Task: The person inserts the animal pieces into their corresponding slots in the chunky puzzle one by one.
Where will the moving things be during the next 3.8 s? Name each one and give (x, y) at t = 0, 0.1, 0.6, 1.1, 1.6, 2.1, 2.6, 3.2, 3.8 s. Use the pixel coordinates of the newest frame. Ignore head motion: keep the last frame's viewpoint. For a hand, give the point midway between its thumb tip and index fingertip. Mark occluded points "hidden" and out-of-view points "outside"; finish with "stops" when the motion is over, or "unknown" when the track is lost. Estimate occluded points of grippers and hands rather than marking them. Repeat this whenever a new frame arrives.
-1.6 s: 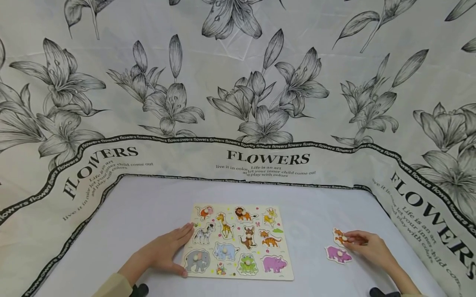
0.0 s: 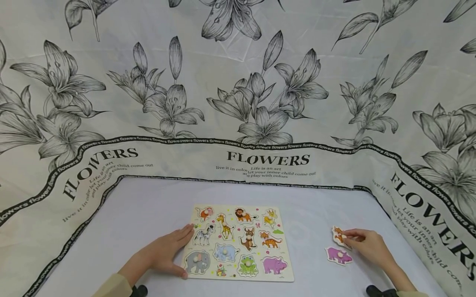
orange tiger puzzle piece: (342, 238) (341, 238) (336, 236) (331, 236) (324, 236) (315, 237) (306, 237) (297, 238) (291, 236)
right hand: (349, 236) (348, 235) (343, 235) (338, 235) (331, 235) (322, 236) (313, 236) (305, 236) (298, 234)

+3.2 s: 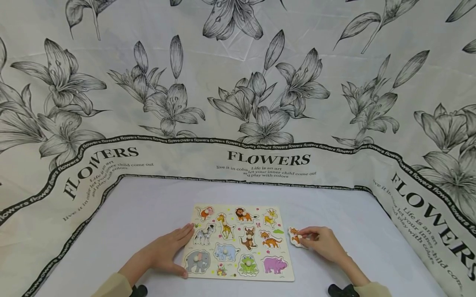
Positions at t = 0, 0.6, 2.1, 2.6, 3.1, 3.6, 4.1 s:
orange tiger puzzle piece: (297, 238) (291, 236) (272, 238) stops
right hand: (305, 236) (298, 233) (279, 236) stops

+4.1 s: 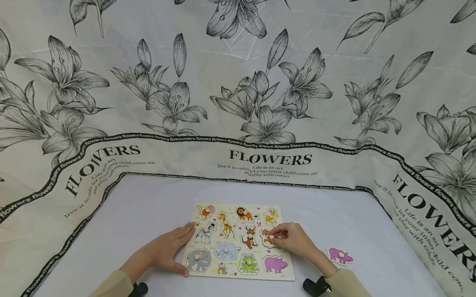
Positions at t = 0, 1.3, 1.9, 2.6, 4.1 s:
right hand: (277, 237) (277, 239) (280, 237) (290, 235) (322, 236)

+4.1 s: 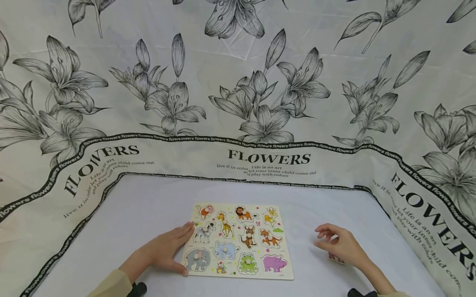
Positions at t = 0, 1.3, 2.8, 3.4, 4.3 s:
purple hippo puzzle piece: (335, 257) (335, 257) (338, 255) (333, 253) (316, 251)
right hand: (320, 235) (344, 248) (344, 252) (338, 251) (322, 248)

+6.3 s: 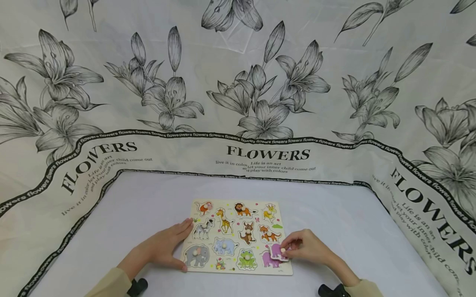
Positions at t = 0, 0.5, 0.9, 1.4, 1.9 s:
purple hippo puzzle piece: (282, 252) (278, 256) (276, 257) stops
right hand: (288, 250) (285, 253) (282, 255) stops

